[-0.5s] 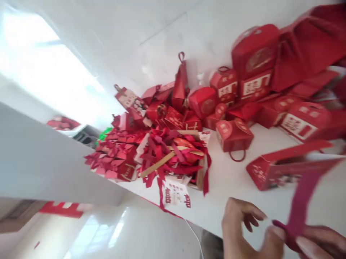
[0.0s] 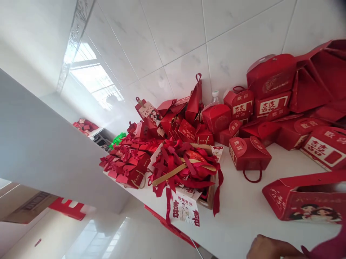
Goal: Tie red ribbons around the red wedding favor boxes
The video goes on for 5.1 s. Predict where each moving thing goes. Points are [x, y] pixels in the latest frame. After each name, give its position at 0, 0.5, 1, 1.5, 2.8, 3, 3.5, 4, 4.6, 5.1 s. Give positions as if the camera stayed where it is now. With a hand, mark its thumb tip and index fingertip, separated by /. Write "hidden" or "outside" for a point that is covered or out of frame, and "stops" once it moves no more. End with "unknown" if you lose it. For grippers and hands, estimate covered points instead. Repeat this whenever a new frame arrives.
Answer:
red favor box with couple picture: [305, 201] [305, 201] [305, 201] [305, 201] [305, 201] [305, 201] [323, 211] [329, 238] [324, 238] [312, 235]
short red handle strap: [344, 253] outside outside outside outside outside hidden outside outside outside

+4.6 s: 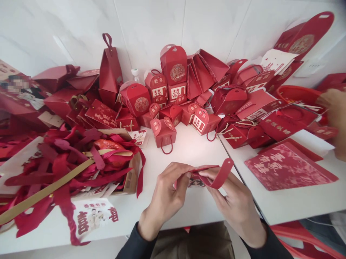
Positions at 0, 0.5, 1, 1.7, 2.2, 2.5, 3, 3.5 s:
red favor box with couple picture: [195, 178] [190, 180] [194, 181] [202, 194] [197, 197] [196, 197] [198, 196] [199, 194]
short red handle strap: [222, 175] [207, 161] [215, 163] [216, 191] [213, 194] [216, 195] [218, 203] [215, 207]
left hand: [189, 174]/[197, 171] [194, 179]/[199, 172] [199, 181]/[206, 177] [205, 203]/[208, 199] [205, 203]/[206, 199] [205, 202]/[206, 196] [203, 201]/[204, 197] [202, 200]/[203, 196]
right hand: [209, 179]/[198, 173] [205, 173]/[204, 171] [209, 176]/[206, 179] [216, 182]/[203, 177] [206, 190]/[197, 184] [206, 190]/[200, 188] [211, 199]/[202, 191] [209, 203]/[205, 195]

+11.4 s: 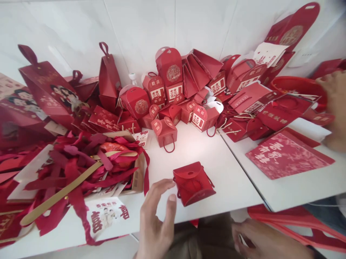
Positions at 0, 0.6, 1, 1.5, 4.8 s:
gold handle strap: [65, 191] [65, 191] [65, 191] [65, 191] [82, 177]
left hand: [171, 194]/[176, 186] [161, 188]/[160, 187] [168, 191]/[161, 184] [166, 192]/[149, 180] [83, 180]/[90, 177]
right hand: [237, 241]/[240, 247] [209, 189]/[205, 191] [209, 193]/[205, 195] [208, 198]/[203, 201] [207, 193]/[201, 180]

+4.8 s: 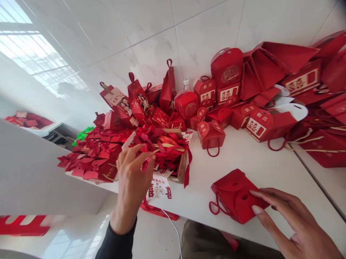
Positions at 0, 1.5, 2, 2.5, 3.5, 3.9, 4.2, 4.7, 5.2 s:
red favor box with cord handles: [240, 196] [240, 193] [240, 193] [246, 198] [255, 200] [255, 200] [255, 200] [252, 194] [248, 200]
long red satin ribbon: hidden hidden hidden [316, 231] [278, 221] [280, 215] [277, 214] [264, 204] [251, 194]
gold handle strap: [151, 153] [159, 158] [156, 156] [151, 163] stops
left hand: [153, 155]/[156, 154] [173, 172]/[178, 167] [154, 158]/[158, 153] [224, 193]/[229, 172] [246, 202]/[260, 197] [246, 203]/[261, 197] [249, 202]/[263, 197] [250, 197]/[260, 200] [237, 200]/[235, 182]

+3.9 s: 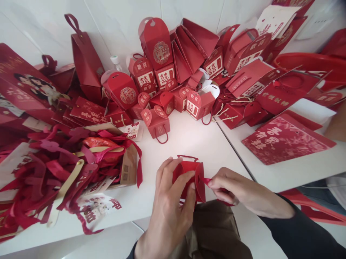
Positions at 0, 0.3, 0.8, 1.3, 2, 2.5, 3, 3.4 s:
red favor box with cord handles: [190, 181] [190, 181] [185, 179] [184, 184] [186, 187] [186, 183] [189, 182] [194, 183]
long red satin ribbon: [209, 182] [207, 182] [197, 179] [187, 176] [174, 174] [143, 176] [180, 177] [184, 177]
left hand: [187, 184]/[196, 174] [188, 182]/[197, 173] [187, 179]/[194, 179] [180, 185]/[175, 169] [173, 182]/[173, 174] [110, 170]/[113, 174] [166, 187]/[168, 180] [172, 172]/[178, 174]
right hand: [206, 181]/[228, 195] [203, 181]/[227, 196] [199, 175]/[190, 162] [189, 172]/[188, 179] [178, 174]/[175, 180] [189, 190]/[185, 162] [211, 190]/[208, 184] [214, 184]/[211, 187]

